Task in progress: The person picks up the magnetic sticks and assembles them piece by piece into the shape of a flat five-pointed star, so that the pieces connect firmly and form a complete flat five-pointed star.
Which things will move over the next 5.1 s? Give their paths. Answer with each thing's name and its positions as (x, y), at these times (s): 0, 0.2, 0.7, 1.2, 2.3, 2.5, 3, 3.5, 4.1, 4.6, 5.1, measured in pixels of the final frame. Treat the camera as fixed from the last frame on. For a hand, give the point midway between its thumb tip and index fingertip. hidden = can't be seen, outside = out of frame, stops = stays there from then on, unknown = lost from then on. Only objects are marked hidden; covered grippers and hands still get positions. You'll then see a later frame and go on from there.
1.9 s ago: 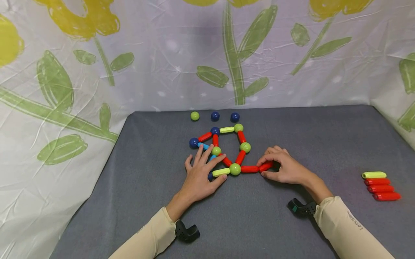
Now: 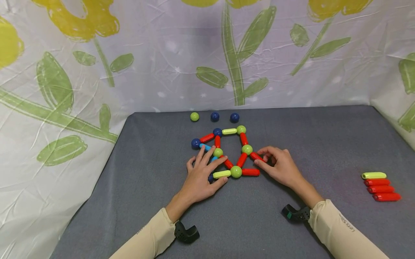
magnetic stick and ball star frame: (224, 153) (225, 153) (224, 153) (224, 153) (213, 156) (210, 155) (209, 154) (208, 154) (210, 153) stops
red magnetic stick: (251, 173) (251, 173) (251, 173) (251, 173) (231, 180) (227, 177) (227, 177) (227, 177) (227, 177) (230, 173) (231, 173)
red magnetic stick: (257, 158) (256, 158) (255, 160) (254, 161) (238, 169) (234, 166) (234, 166) (234, 166) (234, 166) (236, 162) (236, 161)
dark blue magnetic ball: (235, 118) (235, 118) (235, 118) (235, 118) (235, 118) (235, 118) (234, 118) (235, 123) (251, 143) (253, 155) (250, 170)
left hand: (222, 167) (222, 167) (222, 167) (222, 167) (206, 167) (203, 167) (201, 166) (201, 166) (203, 165) (205, 163) (219, 168)
right hand: (251, 158) (250, 159) (252, 157) (252, 159) (246, 139) (240, 131) (228, 118) (229, 122) (243, 143) (247, 154) (244, 171)

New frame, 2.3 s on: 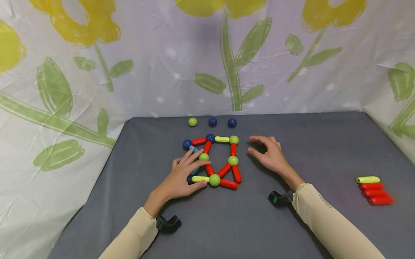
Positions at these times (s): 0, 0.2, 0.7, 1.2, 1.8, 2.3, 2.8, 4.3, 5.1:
magnetic stick and ball star frame: (211, 160) (208, 160) (207, 159) (207, 158) (208, 157) (209, 157) (210, 156) (219, 164) (219, 163)
dark blue magnetic ball: (232, 123) (232, 123) (232, 123) (233, 128) (249, 147) (251, 159) (248, 174) (247, 191) (246, 189)
left hand: (205, 172) (201, 171) (199, 171) (199, 170) (202, 169) (203, 168) (217, 172) (227, 184) (227, 179)
right hand: (243, 144) (237, 136) (226, 122) (226, 127) (241, 147) (245, 159) (242, 175) (236, 178) (237, 172)

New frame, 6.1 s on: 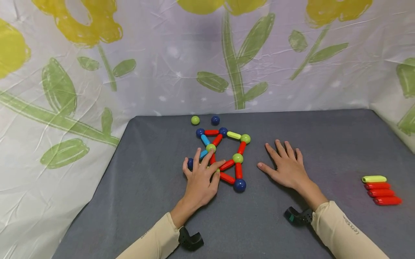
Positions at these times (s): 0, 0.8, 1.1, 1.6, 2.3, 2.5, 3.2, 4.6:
red magnetic stick: (388, 201) (388, 201) (388, 201) (389, 200) (316, 165) (296, 152) (294, 150) (254, 165)
red magnetic stick: (381, 193) (381, 193) (382, 193) (382, 193) (313, 160) (294, 148) stops
red magnetic stick: (377, 186) (377, 186) (378, 186) (378, 186) (311, 155) (292, 144) stops
lime green magnetic stick: (374, 179) (374, 179) (374, 179) (374, 178) (307, 149) (291, 139) stops
right hand: (257, 153) (283, 161) (334, 167) (370, 186) (303, 158) (285, 146) (288, 149) (250, 165)

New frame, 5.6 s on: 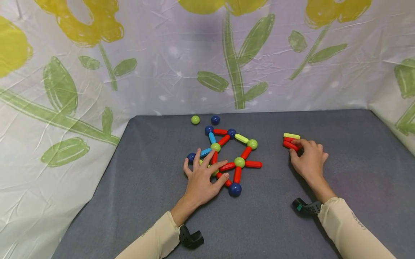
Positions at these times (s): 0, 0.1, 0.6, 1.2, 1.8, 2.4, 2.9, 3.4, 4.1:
magnetic stick and ball star frame: (222, 159) (223, 159) (224, 160) (225, 160) (225, 161) (225, 161) (223, 160) (216, 160) (200, 160)
red magnetic stick: (226, 181) (226, 181) (226, 181) (226, 181) (226, 181) (226, 181) (223, 184) (203, 184) (182, 183)
red magnetic stick: (237, 175) (237, 175) (237, 175) (237, 175) (237, 175) (237, 175) (236, 179) (217, 183) (195, 183)
dark blue magnetic ball: (235, 190) (235, 190) (235, 190) (235, 190) (235, 190) (235, 190) (232, 193) (209, 196) (185, 196)
red magnetic stick: (254, 165) (254, 165) (254, 165) (254, 165) (254, 165) (256, 167) (252, 169) (238, 176) (219, 176)
red magnetic stick: (290, 146) (289, 146) (275, 150) (266, 153) (263, 157) (263, 158) (259, 159) (249, 168) (230, 168)
right hand: (285, 146) (283, 146) (269, 151) (260, 155) (258, 157) (253, 162) (254, 158) (255, 154) (235, 142)

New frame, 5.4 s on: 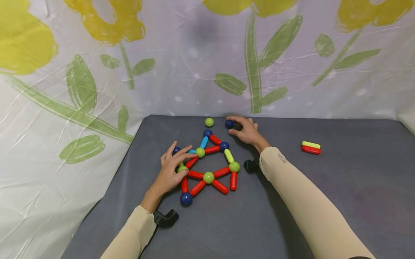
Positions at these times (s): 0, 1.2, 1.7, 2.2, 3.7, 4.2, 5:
magnetic stick and ball star frame: (206, 165) (216, 161) (223, 162) (226, 162) (226, 162) (231, 164) (232, 165)
red magnetic stick: (185, 185) (201, 186) (216, 189) hidden hidden hidden hidden
red magnetic stick: (198, 189) (215, 185) (230, 184) (233, 189) hidden hidden hidden
dark blue magnetic ball: (186, 199) (206, 198) (226, 199) (230, 201) (229, 201) (225, 203) (222, 203)
dark blue magnetic ball: (230, 124) (260, 158) (268, 171) (268, 174) (265, 176) (268, 186) (268, 190)
red magnetic stick: (220, 187) (235, 179) (247, 174) (250, 173) (250, 173) (252, 180) (253, 184)
red magnetic stick: (233, 181) (246, 170) (255, 164) (256, 163) (256, 163) (262, 173) (264, 176)
left hand: (187, 162) (202, 162) (210, 164) (233, 169) (242, 172) (244, 178) (245, 180)
right hand: (223, 124) (253, 156) (260, 169) (259, 173) (259, 172) (259, 171) (257, 178)

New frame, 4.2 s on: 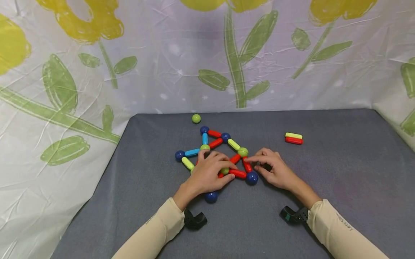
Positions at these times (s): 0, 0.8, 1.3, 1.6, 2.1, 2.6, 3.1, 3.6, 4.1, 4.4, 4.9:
magnetic stick and ball star frame: (217, 158) (218, 159) (218, 159) (219, 159) (224, 154) (225, 154) (223, 156) stops
dark blue magnetic ball: (211, 196) (208, 197) (208, 197) (205, 197) hidden hidden hidden hidden (187, 171) stops
dark blue magnetic ball: (252, 178) (252, 182) (251, 182) (250, 186) (236, 189) (235, 190) (229, 192) (223, 192) stops
red magnetic stick: (238, 173) (238, 176) (238, 176) (237, 179) (228, 176) (228, 177) (223, 178) (220, 181) stops
red magnetic stick: (247, 165) (248, 168) (248, 168) (248, 171) (243, 176) (243, 176) (239, 180) (233, 181) stops
red magnetic stick: (294, 140) (294, 140) (294, 140) (294, 140) (294, 140) (291, 141) (290, 147) (287, 152) (279, 158) (277, 159) (276, 162)
lime green magnetic stick: (294, 135) (294, 135) (294, 135) (294, 135) (294, 135) (290, 136) (286, 141) (278, 148) (266, 152) (263, 153) (260, 152)
left hand: (230, 172) (231, 174) (228, 173) (225, 170) (213, 157) (215, 159) (212, 159) (218, 162) (223, 166) stops
right hand: (244, 164) (242, 170) (243, 160) (243, 160) (244, 162) (275, 139) (277, 143) (270, 148) (260, 153) (256, 154) (256, 154)

